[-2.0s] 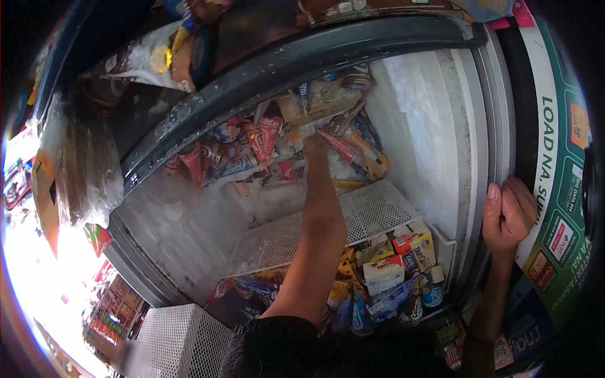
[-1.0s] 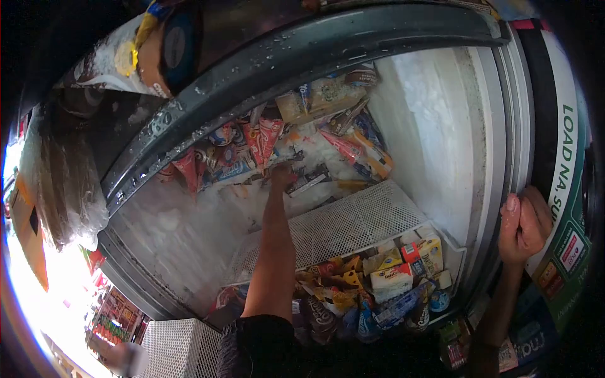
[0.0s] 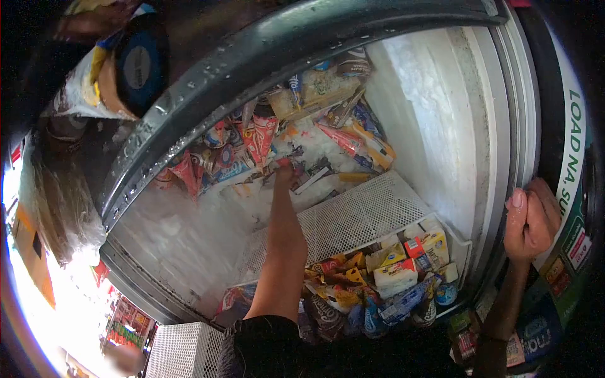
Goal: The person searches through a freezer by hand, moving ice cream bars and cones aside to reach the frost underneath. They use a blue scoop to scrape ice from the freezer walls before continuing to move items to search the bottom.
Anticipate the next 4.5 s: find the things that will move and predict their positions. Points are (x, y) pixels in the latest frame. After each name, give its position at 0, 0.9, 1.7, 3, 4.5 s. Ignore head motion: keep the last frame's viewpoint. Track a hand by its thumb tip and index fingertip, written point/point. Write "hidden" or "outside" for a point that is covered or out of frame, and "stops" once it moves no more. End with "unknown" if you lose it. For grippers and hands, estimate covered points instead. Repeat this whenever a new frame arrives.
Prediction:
left hand: (298, 166)/(293, 164) (296, 167)/(292, 166) (300, 191)/(300, 198) (268, 336)/(275, 330) (262, 343)/(263, 331)
right hand: (520, 187)/(521, 202) (518, 196)/(524, 213) (523, 214)/(525, 228) unknown

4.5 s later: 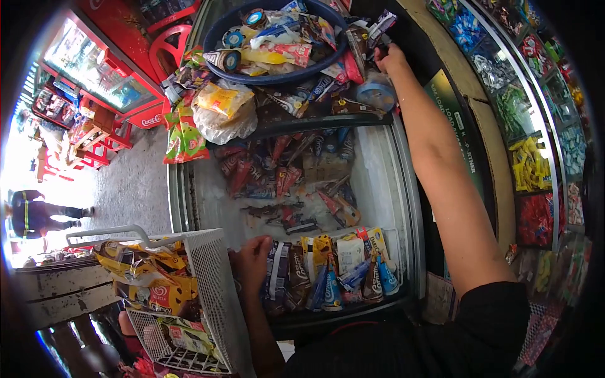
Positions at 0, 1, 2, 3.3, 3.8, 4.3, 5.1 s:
blue plastic scoop: hidden (376, 7) (321, 221) (305, 202) (305, 203) (320, 208) (323, 207)
left hand: (267, 241)/(268, 240) (293, 237)/(290, 234) (330, 234)/(344, 206) (286, 306)/(279, 297) (284, 306)/(279, 296) unknown
right hand: (389, 41)/(382, 44) outside (365, 216)/(362, 194) (323, 210)/(322, 206) (325, 205)/(326, 205) (331, 211)/(331, 211) (340, 210)/(341, 208)

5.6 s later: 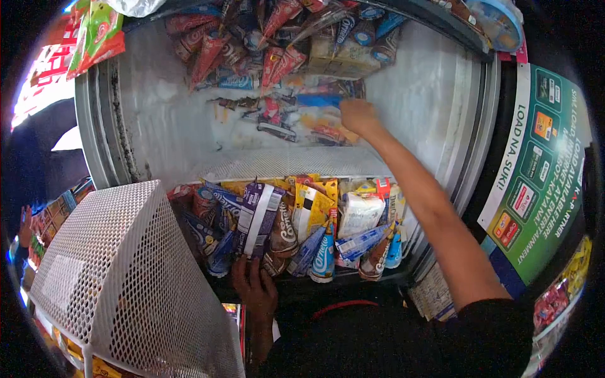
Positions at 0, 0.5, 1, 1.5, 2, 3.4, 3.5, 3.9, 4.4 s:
blue plastic scoop: (320, 100) (307, 112) (302, 140) (312, 113) (323, 124) (320, 124) (317, 125) (308, 129) (304, 126)
dark ice cream bar with white seam: (276, 130) (276, 130) (276, 130) (270, 130) (230, 122) (242, 123) (242, 123) (242, 123) (224, 117)
red ice cream packet: (271, 110) (271, 110) (271, 110) (271, 110) (271, 110) (268, 107) (275, 126) (271, 126) (254, 111)
right hand: (336, 124)/(346, 121) (331, 132)/(331, 124) (326, 139)/(332, 133) (329, 125)/(330, 122) (325, 137)/(334, 133) (340, 135)/(345, 137) (327, 140)/(332, 141) (312, 136)/(316, 140) (315, 137)/(320, 139)

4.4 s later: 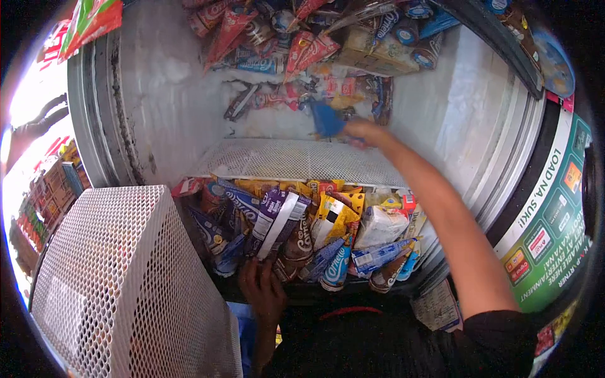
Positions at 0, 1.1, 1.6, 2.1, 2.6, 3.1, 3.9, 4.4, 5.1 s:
blue plastic scoop: (328, 120) (296, 126) (311, 120) (280, 117) (274, 122) (295, 122) (288, 125) (316, 123) (371, 110)
dark blue ice cream packet: hidden hidden hidden hidden hidden hidden (307, 109) (291, 122) (288, 118)
right hand: (338, 134)/(343, 136) (324, 132)/(325, 130) (339, 120)/(342, 121) (310, 117)/(315, 115) (299, 128)/(304, 126) (315, 123)/(321, 120) (313, 131)/(320, 129) (338, 117)/(343, 112) (363, 93)/(369, 82)

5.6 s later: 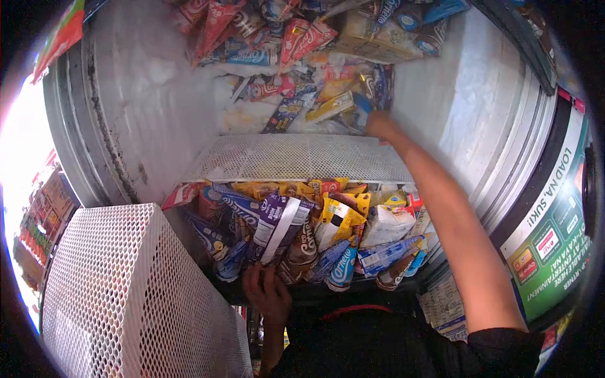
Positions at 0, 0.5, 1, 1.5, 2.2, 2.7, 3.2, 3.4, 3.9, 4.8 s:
blue plastic scoop: (363, 104) (350, 112) (370, 116) (334, 111) (369, 114) (323, 114) (324, 119) (322, 117) (320, 114) (362, 104)
yellow ice cream bar: (330, 108) (322, 108) (325, 111) (299, 105) (291, 106) stops
dark blue ice cream packet: (285, 112) (285, 112) (285, 112) (275, 117) (267, 119) (267, 119) (267, 119) (267, 119) hidden hidden
orange-yellow ice cream packet: (336, 88) (326, 91) (316, 89) (292, 88) (262, 83) stops
right hand: (368, 126)/(376, 128) (355, 122)/(361, 124) (382, 128)/(383, 128) (338, 110)/(344, 117) (380, 128)/(382, 126) (329, 113)/(337, 119) (326, 125)/(335, 133) (327, 130)/(339, 134) (327, 126)/(335, 129) (368, 128)/(369, 124)

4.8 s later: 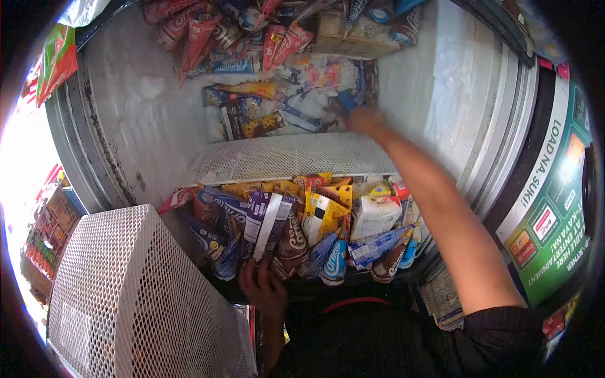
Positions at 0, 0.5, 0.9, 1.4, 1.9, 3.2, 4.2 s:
blue plastic scoop: (347, 101) (339, 100) (342, 99) (309, 117) (371, 97) outside (236, 290)
left hand: (266, 274)/(264, 261) (265, 273)/(263, 261) (265, 273)/(262, 261) (265, 273)/(263, 262) (270, 282)/(266, 269) (382, 369)/(392, 352) (247, 309)/(229, 303)
right hand: (354, 124)/(356, 120) (342, 121)/(344, 119) (346, 124)/(350, 123) (337, 138)/(339, 136) (392, 131)/(397, 124) (427, 360)/(423, 349) (441, 282)/(447, 275)

